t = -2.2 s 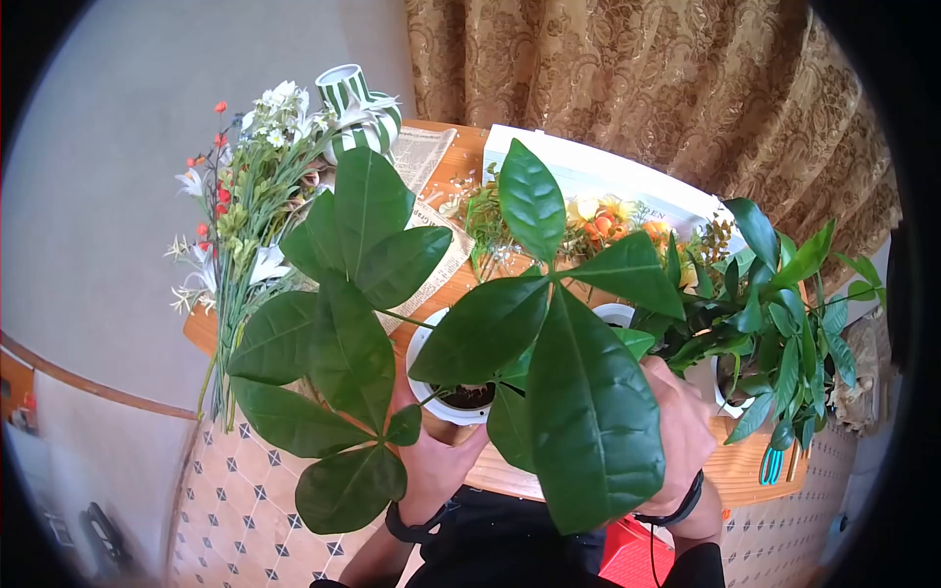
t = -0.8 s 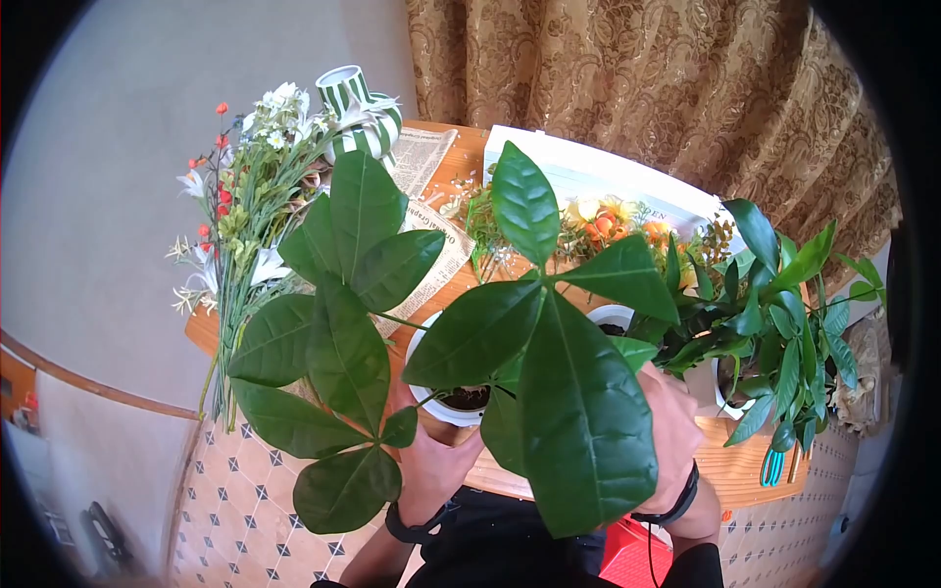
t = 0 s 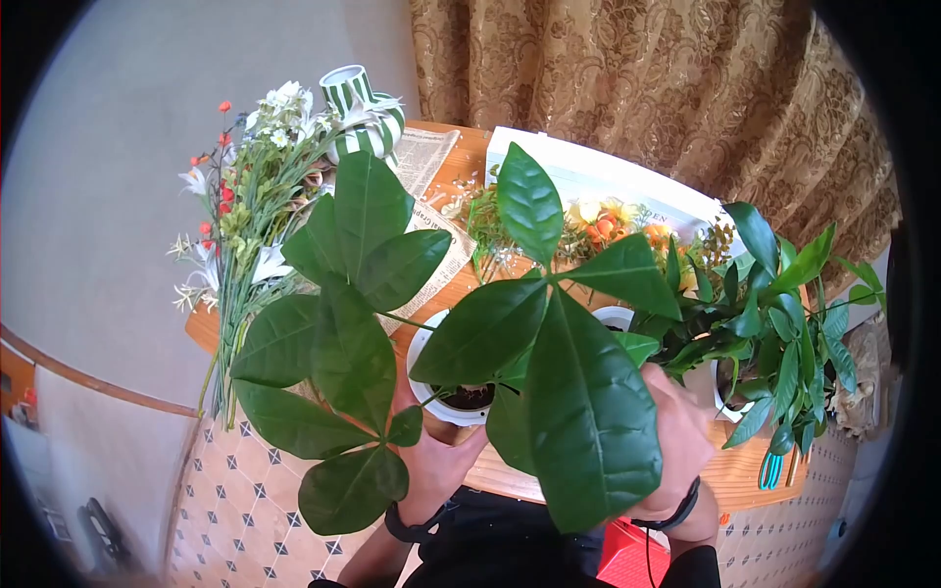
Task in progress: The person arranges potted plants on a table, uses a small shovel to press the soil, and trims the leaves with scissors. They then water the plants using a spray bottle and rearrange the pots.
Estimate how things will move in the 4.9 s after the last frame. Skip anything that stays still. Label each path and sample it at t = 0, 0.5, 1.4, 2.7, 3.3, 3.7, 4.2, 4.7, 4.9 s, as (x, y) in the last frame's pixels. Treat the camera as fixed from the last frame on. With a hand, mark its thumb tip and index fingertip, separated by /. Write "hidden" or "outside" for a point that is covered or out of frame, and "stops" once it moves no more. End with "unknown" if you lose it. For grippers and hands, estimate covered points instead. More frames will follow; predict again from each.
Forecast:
broad-leaved money tree in a round white pot: (454, 353) (455, 352) (455, 353) (455, 353) (456, 354) (456, 353) (468, 354) (464, 353) (472, 346)
small shovel with a wooden handle: hidden hidden hidden hidden hidden hidden hidden (680, 434) (612, 414)
left hand: (491, 422)/(433, 368) (498, 418)/(437, 358) (498, 414)/(435, 349) (497, 419)/(427, 355) (498, 419)/(428, 354) (500, 419)/(443, 362) (479, 422)/(455, 383) (443, 436)/(430, 389) (458, 446)/(441, 394)
right hand: (561, 425)/(590, 374) (554, 420)/(585, 367) (553, 411)/(579, 355) (551, 420)/(592, 372) (556, 419)/(605, 368) (556, 408)/(605, 359) (587, 419)/(641, 363) (614, 451)/(674, 393) (610, 442)/(671, 385)

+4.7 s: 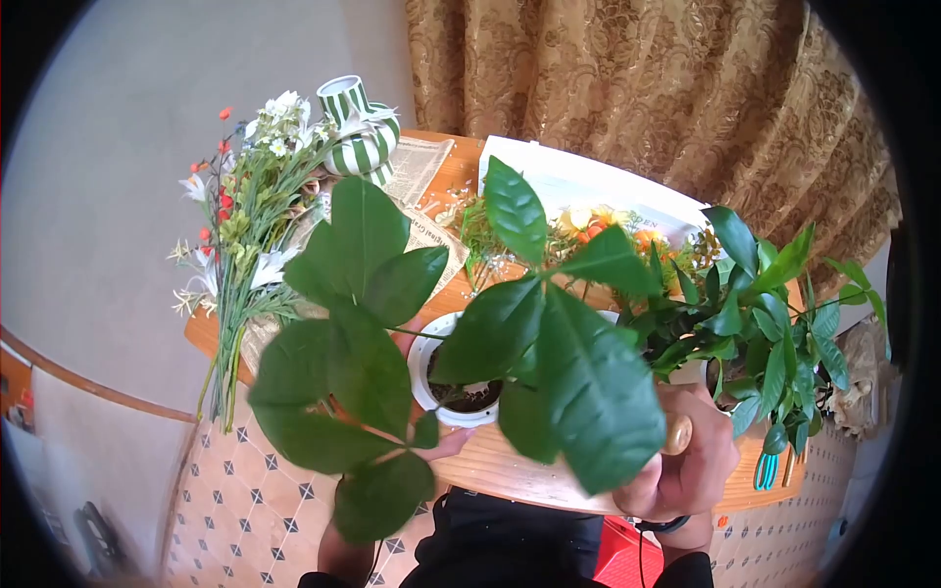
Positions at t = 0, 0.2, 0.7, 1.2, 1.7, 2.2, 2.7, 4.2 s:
broad-leaved money tree in a round white pot: (457, 357) (465, 351) (474, 343) (473, 343) (476, 350) (473, 350) (468, 350) hidden
small shovel with a wooden handle: (662, 429) (595, 411) (562, 377) (581, 377) hidden hidden hidden (589, 363)
left hand: (437, 438)/(425, 393) (452, 448)/(436, 397) (468, 421)/(444, 358) (461, 426)/(427, 360) (479, 426)/(425, 358) (483, 410)/(420, 348) (486, 408)/(424, 341) unknown
right hand: (598, 446)/(655, 390) (594, 438)/(653, 382) (567, 398)/(611, 353) (569, 393)/(600, 352) (581, 383)/(595, 343) (564, 383)/(592, 343) (566, 385)/(586, 344) (550, 385)/(586, 326)

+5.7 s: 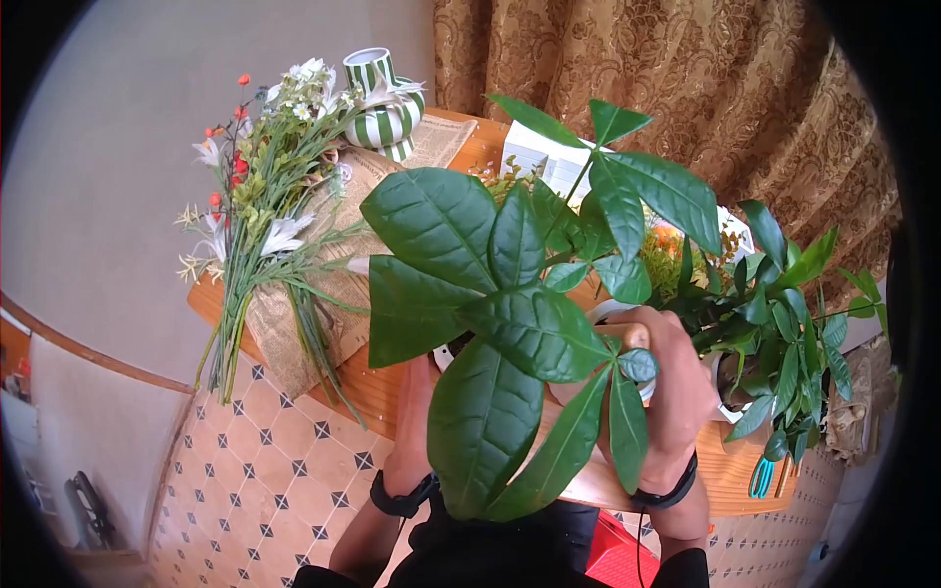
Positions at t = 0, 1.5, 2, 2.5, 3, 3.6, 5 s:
small shovel with a wooden handle: (619, 338) (624, 344) (624, 345) (627, 346) (632, 348) (654, 399) hidden
left hand: (489, 385)/(436, 314) (497, 391)/(440, 315) (500, 392)/(437, 320) (498, 394)/(440, 324) (496, 393)/(436, 322) (482, 384)/(455, 317) unknown
right hand: (588, 367)/(625, 313) (586, 365)/(630, 331) (582, 372)/(628, 336) (606, 366)/(635, 335) (598, 364)/(643, 334) (665, 431)/(683, 387) (568, 431)/(610, 375)

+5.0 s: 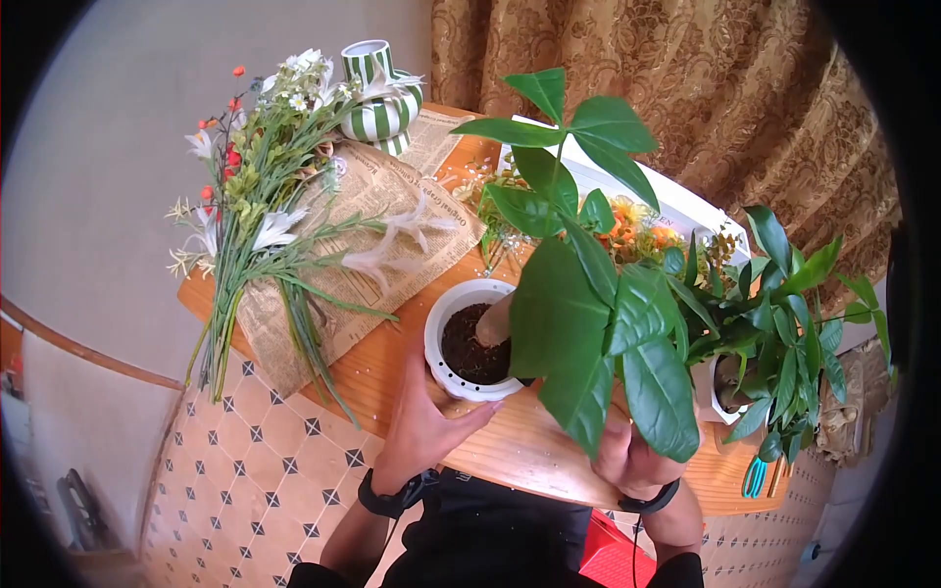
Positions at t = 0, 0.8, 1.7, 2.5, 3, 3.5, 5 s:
right hand: (569, 432)/(612, 377) (604, 424)/(609, 372) (591, 436)/(616, 373) (573, 422)/(618, 363) (592, 427)/(615, 370) (607, 412)/(615, 369) (600, 414)/(604, 373)

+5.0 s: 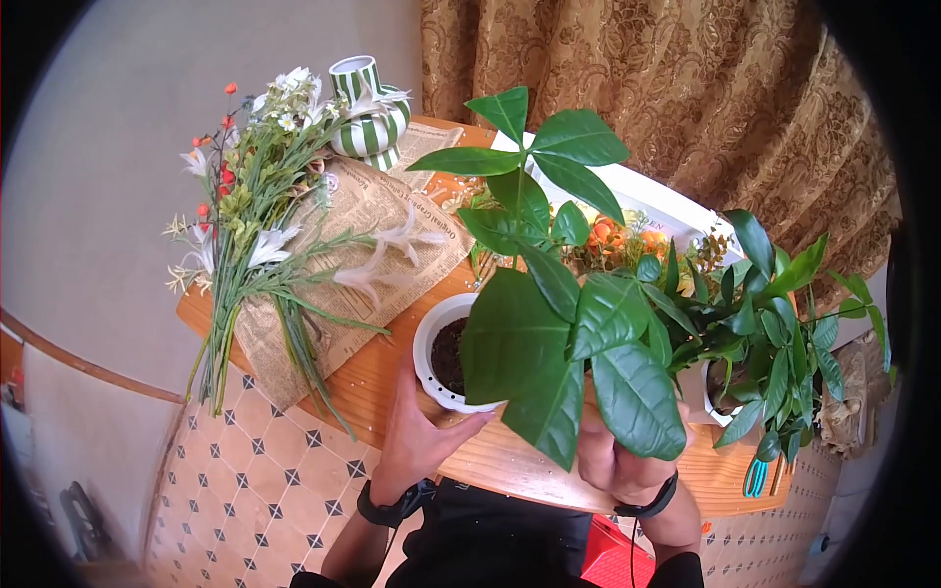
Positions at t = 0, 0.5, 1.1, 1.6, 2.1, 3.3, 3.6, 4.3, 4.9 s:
small shovel with a wooden handle: hidden hidden (538, 367) (532, 380) (535, 387) (583, 408) hidden hidden hidden
right hand: (584, 423)/(586, 382) (595, 414)/(602, 383) (607, 418)/(623, 369) (602, 406)/(618, 369) (573, 421)/(608, 382) (567, 421)/(608, 384) (599, 407)/(599, 378) (582, 417)/(592, 386) (549, 435)/(579, 402)

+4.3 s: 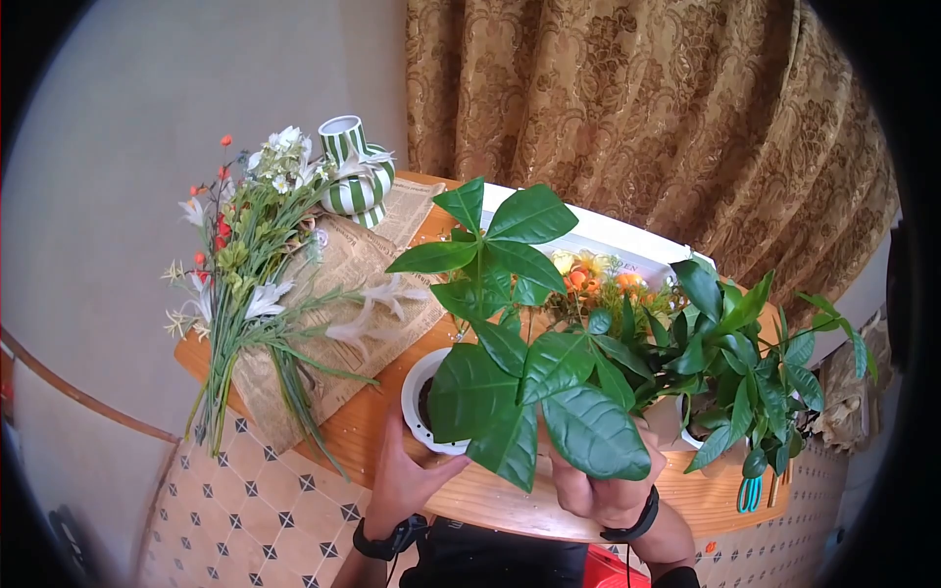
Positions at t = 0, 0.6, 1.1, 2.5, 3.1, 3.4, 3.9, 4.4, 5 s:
broad-leaved money tree in a round white pot: (465, 382) (466, 382) (464, 381) (465, 370) (469, 355) stops
small shovel with a wooden handle: hidden hidden hidden (679, 512) (705, 468) (705, 436) (712, 410) (712, 415) (703, 433)
left hand: (466, 460)/(425, 405) (464, 464)/(422, 405) (467, 462)/(425, 402) (473, 446)/(404, 372) (464, 444)/(382, 397) (556, 487)/(526, 406) (582, 458)/(547, 357) (580, 456)/(562, 367) (587, 457)/(562, 358)
right hand: (551, 453)/(557, 426) (520, 470)/(543, 441) (537, 460)/(558, 432) (710, 553)/(723, 520) (718, 514)/(738, 483) (704, 463)/(739, 425) (705, 422)/(741, 396) (710, 423)/(741, 399) (704, 443)/(731, 422)

